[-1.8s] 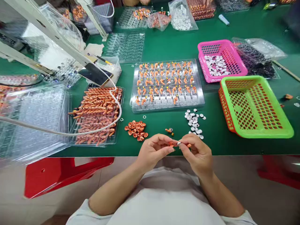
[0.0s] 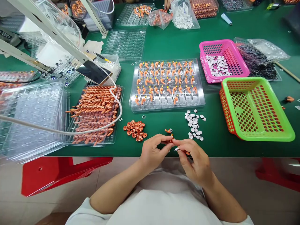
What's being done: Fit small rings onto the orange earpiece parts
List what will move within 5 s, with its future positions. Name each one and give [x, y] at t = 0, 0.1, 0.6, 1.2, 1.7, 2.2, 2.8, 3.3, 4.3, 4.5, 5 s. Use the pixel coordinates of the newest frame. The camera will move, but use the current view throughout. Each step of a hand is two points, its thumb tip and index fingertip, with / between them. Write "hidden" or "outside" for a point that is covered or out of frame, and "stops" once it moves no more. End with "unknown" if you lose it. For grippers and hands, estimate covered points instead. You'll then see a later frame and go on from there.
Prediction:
copper-orange earpiece cap: [169, 142] [170, 142] [173, 144] [174, 147] [175, 150] [174, 153] [174, 147] [173, 147] [174, 148] [175, 147] [179, 143]
orange earpiece body with white end: [184, 151] [186, 152] [197, 149] [190, 153] [186, 151] [186, 155] [187, 153] [187, 150] stops
left hand: [174, 143]/[174, 140] [175, 144]/[174, 140] [176, 148]/[173, 141] [176, 150]/[177, 145] [173, 153]/[182, 147] [172, 153]/[182, 150] [173, 149]/[176, 145] [171, 149]/[176, 144] [176, 146]/[176, 146] [176, 146]/[177, 147] [178, 144]/[179, 142]
right hand: [180, 154]/[177, 151] [182, 154]/[179, 151] [193, 148]/[190, 148] [189, 149]/[184, 149] [179, 152]/[177, 155] [178, 152]/[179, 158] [178, 147]/[176, 153] [179, 149]/[175, 149] [180, 153]/[174, 151] [180, 149]/[178, 151] [182, 142]/[182, 145]

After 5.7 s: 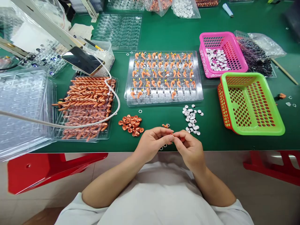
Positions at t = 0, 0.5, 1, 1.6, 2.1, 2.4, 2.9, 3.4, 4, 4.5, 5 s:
copper-orange earpiece cap: hidden hidden hidden [171, 146] [168, 144] [164, 139] [162, 138] [162, 138] [163, 139] [163, 139] [172, 141]
orange earpiece body with white end: hidden hidden hidden [186, 144] [184, 144] [184, 141] [183, 137] [186, 152] [187, 151] [187, 151] [190, 145]
left hand: [175, 137]/[174, 133] [178, 129]/[177, 127] [175, 127]/[174, 124] [172, 148]/[172, 145] [170, 146]/[170, 142] [166, 141]/[165, 137] [163, 140]/[163, 136] [163, 139]/[164, 136] [165, 140]/[164, 137] [164, 140]/[165, 137] [174, 142]/[177, 138]
right hand: [175, 138]/[171, 138] [181, 134]/[175, 130] [183, 133]/[177, 128] [176, 152]/[172, 148] [176, 148]/[172, 146] [184, 136]/[180, 134] [182, 139]/[175, 134] [188, 155]/[177, 147] [184, 156]/[177, 153] [181, 151]/[178, 151] [181, 139]/[179, 142]

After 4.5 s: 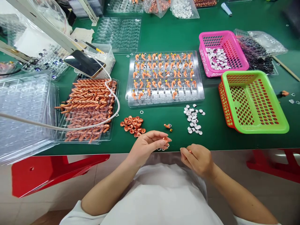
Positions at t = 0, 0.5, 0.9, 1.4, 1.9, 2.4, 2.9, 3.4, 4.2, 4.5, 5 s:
copper-orange earpiece cap: [165, 139] [174, 141] [173, 141] [172, 140] [171, 142] [171, 143] [170, 145] [170, 144] [170, 146] stops
orange earpiece body with white end: [190, 151] [193, 145] [196, 139] [191, 141] [190, 136] [194, 138] [194, 139] [195, 139] stops
left hand: [167, 140]/[167, 137] [177, 142]/[180, 138] [178, 145]/[182, 140] [177, 141]/[180, 137] [173, 139]/[176, 137] [173, 140]/[175, 139] [171, 142]/[175, 140] [171, 141]/[175, 140] [170, 144]/[175, 141] stops
right hand: [184, 151]/[181, 151] [184, 139]/[181, 142] [182, 140]/[180, 138] [179, 140]/[176, 136] [180, 140]/[174, 135] [181, 142]/[178, 138] [180, 142]/[177, 140] [181, 143]/[178, 140] stops

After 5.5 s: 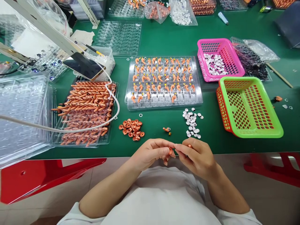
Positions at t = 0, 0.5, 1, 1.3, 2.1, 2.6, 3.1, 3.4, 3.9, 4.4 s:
copper-orange earpiece cap: [170, 151] [171, 155] [170, 155] [171, 150] [174, 145] [175, 145] [173, 143] [171, 139] [168, 136] [169, 137]
orange earpiece body with white end: [189, 146] [185, 144] [186, 142] [188, 140] [189, 138] [190, 137] [191, 140] [191, 143] [183, 149] [184, 147]
left hand: [171, 150]/[176, 148] [173, 154]/[178, 152] [171, 154]/[176, 153] [172, 149]/[173, 145] [176, 145]/[176, 145] [176, 143]/[177, 144] [172, 141]/[175, 139] [171, 139]/[174, 134] [168, 136]/[170, 131] [169, 138]/[170, 133]
right hand: [180, 150]/[176, 147] [180, 152]/[177, 153] [179, 149]/[177, 152] [181, 150]/[178, 153] [178, 146]/[179, 149] [180, 145]/[179, 148] [183, 144]/[178, 142] [181, 148]/[175, 142] [174, 153]/[170, 141] [175, 152]/[170, 138]

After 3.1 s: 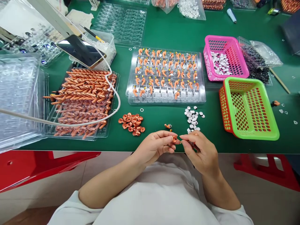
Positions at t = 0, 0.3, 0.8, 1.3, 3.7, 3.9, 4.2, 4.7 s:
copper-orange earpiece cap: [175, 140] [174, 136] [170, 133] [172, 134] [155, 140] [155, 139] [155, 137] [160, 143]
orange earpiece body with white end: [193, 138] [194, 141] [185, 147] [186, 145] hidden hidden [187, 136] [182, 149]
left hand: [175, 138]/[177, 137] [173, 136]/[176, 131] [171, 133]/[172, 128] [172, 135]/[172, 130] [152, 144]/[156, 141] [152, 141]/[155, 137] [154, 138]/[156, 135] [160, 145]/[160, 141]
right hand: [185, 142]/[181, 139] [183, 146]/[178, 139] [176, 150]/[173, 138] [176, 149]/[173, 135] unknown

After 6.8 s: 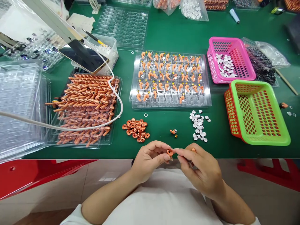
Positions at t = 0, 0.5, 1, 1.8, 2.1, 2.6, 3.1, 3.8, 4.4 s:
orange earpiece body with white end: [193, 151] [190, 149] [187, 157] [190, 159] [188, 158] [187, 158] [187, 157] [185, 159] [191, 151]
right hand: [183, 158]/[175, 151] [180, 157]/[174, 155] [178, 161]/[172, 155] [178, 161]/[174, 157] [179, 160]/[173, 155] [178, 159]/[172, 154] [178, 160]/[173, 155] [177, 164]/[171, 156] [180, 158]/[174, 155]

